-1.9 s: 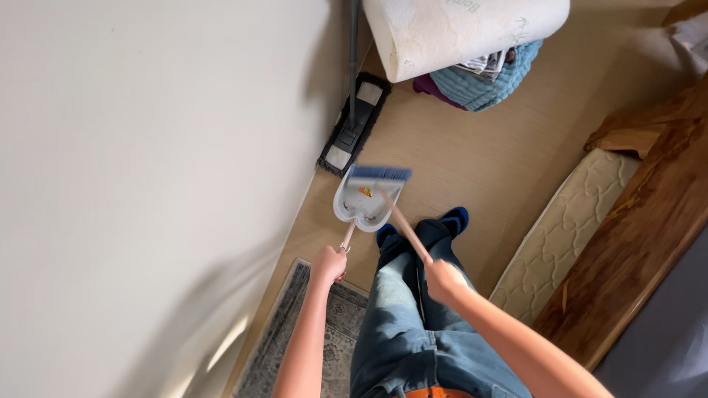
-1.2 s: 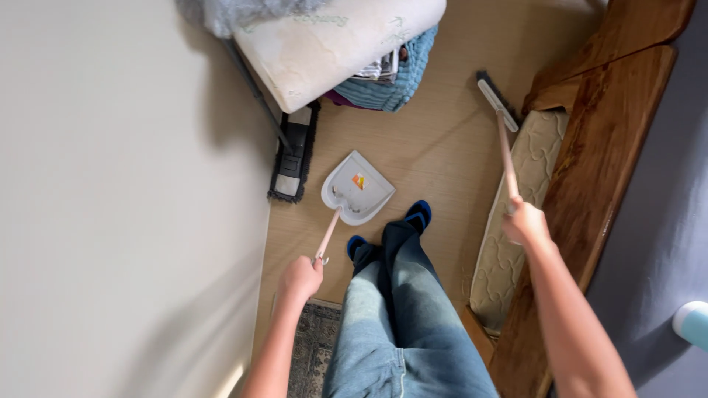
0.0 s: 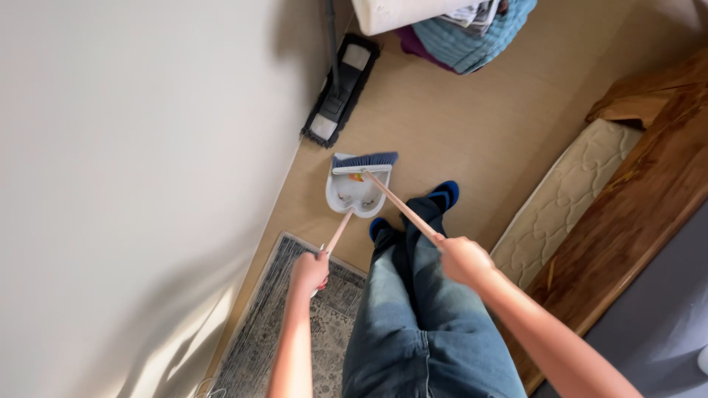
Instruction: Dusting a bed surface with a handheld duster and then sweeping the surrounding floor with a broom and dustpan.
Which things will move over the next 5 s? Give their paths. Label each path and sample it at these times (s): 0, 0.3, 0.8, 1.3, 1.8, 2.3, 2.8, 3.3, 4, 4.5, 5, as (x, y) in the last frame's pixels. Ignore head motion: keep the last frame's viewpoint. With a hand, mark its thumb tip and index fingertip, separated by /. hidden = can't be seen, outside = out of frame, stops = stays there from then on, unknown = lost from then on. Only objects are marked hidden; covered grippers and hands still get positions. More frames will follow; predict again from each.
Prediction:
gray dustpan with pink handle: (357, 189) (344, 201) (319, 220) (314, 225) (329, 220) (425, 164) (518, 115) (526, 106) (516, 95) (519, 85) (572, 48)
broom with pink handle and blue bristles: (396, 201) (441, 176) (371, 229) (438, 196) (358, 250) (577, 188) (560, 178) (658, 84) (653, 120) (533, 138) outside
left hand: (324, 251)/(326, 275) (319, 266)/(320, 290) (289, 279)/(290, 301) (289, 295)/(290, 317) (295, 287)/(293, 306) (362, 231)/(358, 250) (470, 159)/(461, 181) (476, 149)/(468, 169) (477, 140)/(462, 164) (487, 114)/(473, 134) (531, 107)/(514, 121)
right hand: (449, 256)/(442, 234) (495, 251)/(492, 223) (417, 285)/(409, 260) (475, 272)/(476, 242) (410, 315)/(405, 288) (581, 285)/(587, 265) (568, 264)/(571, 237) (632, 178)/(647, 157) (674, 209)/(676, 187) (559, 214)/(559, 195) outside/(699, 139)

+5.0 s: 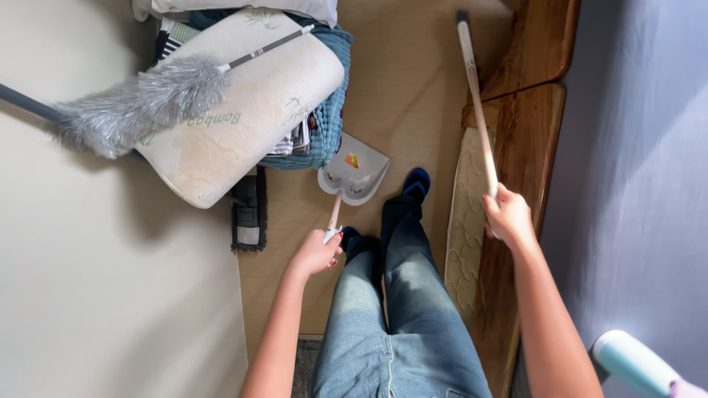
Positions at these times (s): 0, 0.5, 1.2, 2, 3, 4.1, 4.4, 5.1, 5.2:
gray dustpan with pink handle: (352, 170) (381, 105) (388, 75) (380, 94) (361, 94) outside outside outside outside
broom with pink handle and blue bristles: (479, 116) (447, 122) (470, 68) (432, 131) (397, 108) outside outside outside outside
left hand: (340, 235)/(338, 244) (375, 165)/(371, 185) (382, 136)/(374, 149) (381, 134)/(376, 152) (357, 142)/(364, 166) (365, 48)/(358, 56) (364, 30)/(360, 41) (358, 40)/(352, 51) (358, 42)/(351, 52)
right hand: (483, 201)/(482, 200) (502, 186)/(499, 171) (496, 129)/(493, 115) (491, 192)/(479, 170) (457, 162)/(445, 141) outside (463, 33)/(449, 21) outside (466, 32)/(456, 19)

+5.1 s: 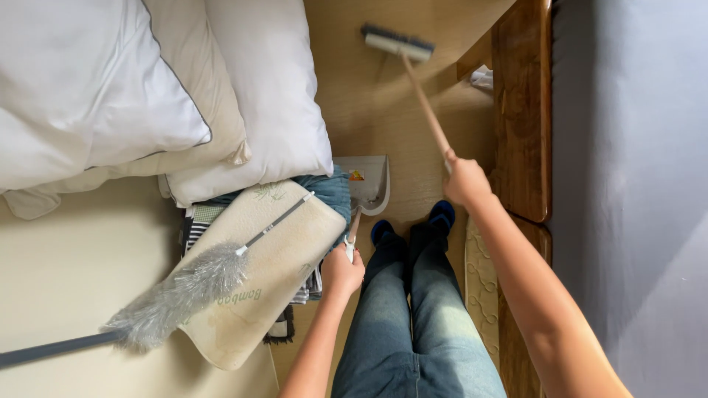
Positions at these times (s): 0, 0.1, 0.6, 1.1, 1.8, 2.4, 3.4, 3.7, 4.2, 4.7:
gray dustpan with pink handle: (364, 185) (365, 188) (376, 191) (384, 202) (372, 193) (363, 195) (360, 202) (370, 206) (373, 207) (369, 202)
broom with pink handle and blue bristles: (423, 99) (408, 154) (450, 211) (453, 201) (474, 139) (421, 219) (446, 206) (478, 200) (442, 242) (445, 213)
left hand: (357, 252)/(353, 256) (357, 253)/(353, 256) (350, 262)/(343, 255) (359, 265)/(352, 260) (355, 266)/(346, 259) (350, 262)/(340, 254) (350, 278)/(341, 271) (356, 274)/(348, 264) (345, 276)/(338, 267) (352, 260)/(347, 239)
right hand: (453, 185)/(451, 161) (451, 216)/(440, 200) (520, 301)/(516, 266) (472, 280)/(475, 252) (513, 220)/(513, 192) (495, 276)/(482, 248) (511, 292)/(501, 261) (482, 270)/(484, 248) (495, 320)/(496, 295) (455, 279)/(458, 256)

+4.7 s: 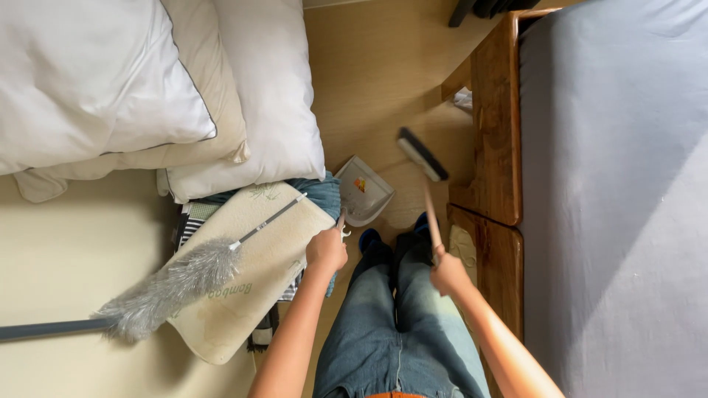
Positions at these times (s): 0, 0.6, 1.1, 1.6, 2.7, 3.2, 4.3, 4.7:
gray dustpan with pink handle: (361, 192) (365, 176) (371, 67) (380, 15) (332, 9) (296, 15) (304, 24) (307, 12)
broom with pink handle and blue bristles: (430, 207) (434, 160) outside (433, 35) outside outside (313, 25) (372, 6)
left hand: (344, 246)/(339, 227) (342, 233)/(335, 224) (355, 146)/(345, 136) (362, 67)/(355, 67) (333, 69)/(328, 71) (296, 72)/(295, 83) stops
right hand: (439, 268)/(441, 247) (497, 242)/(497, 219) (501, 59)/(507, 43) (473, 86)/(467, 71) (473, 29)/(471, 21) (375, 41)/(378, 27) (356, 79)/(348, 67) (428, 63)/(426, 47)

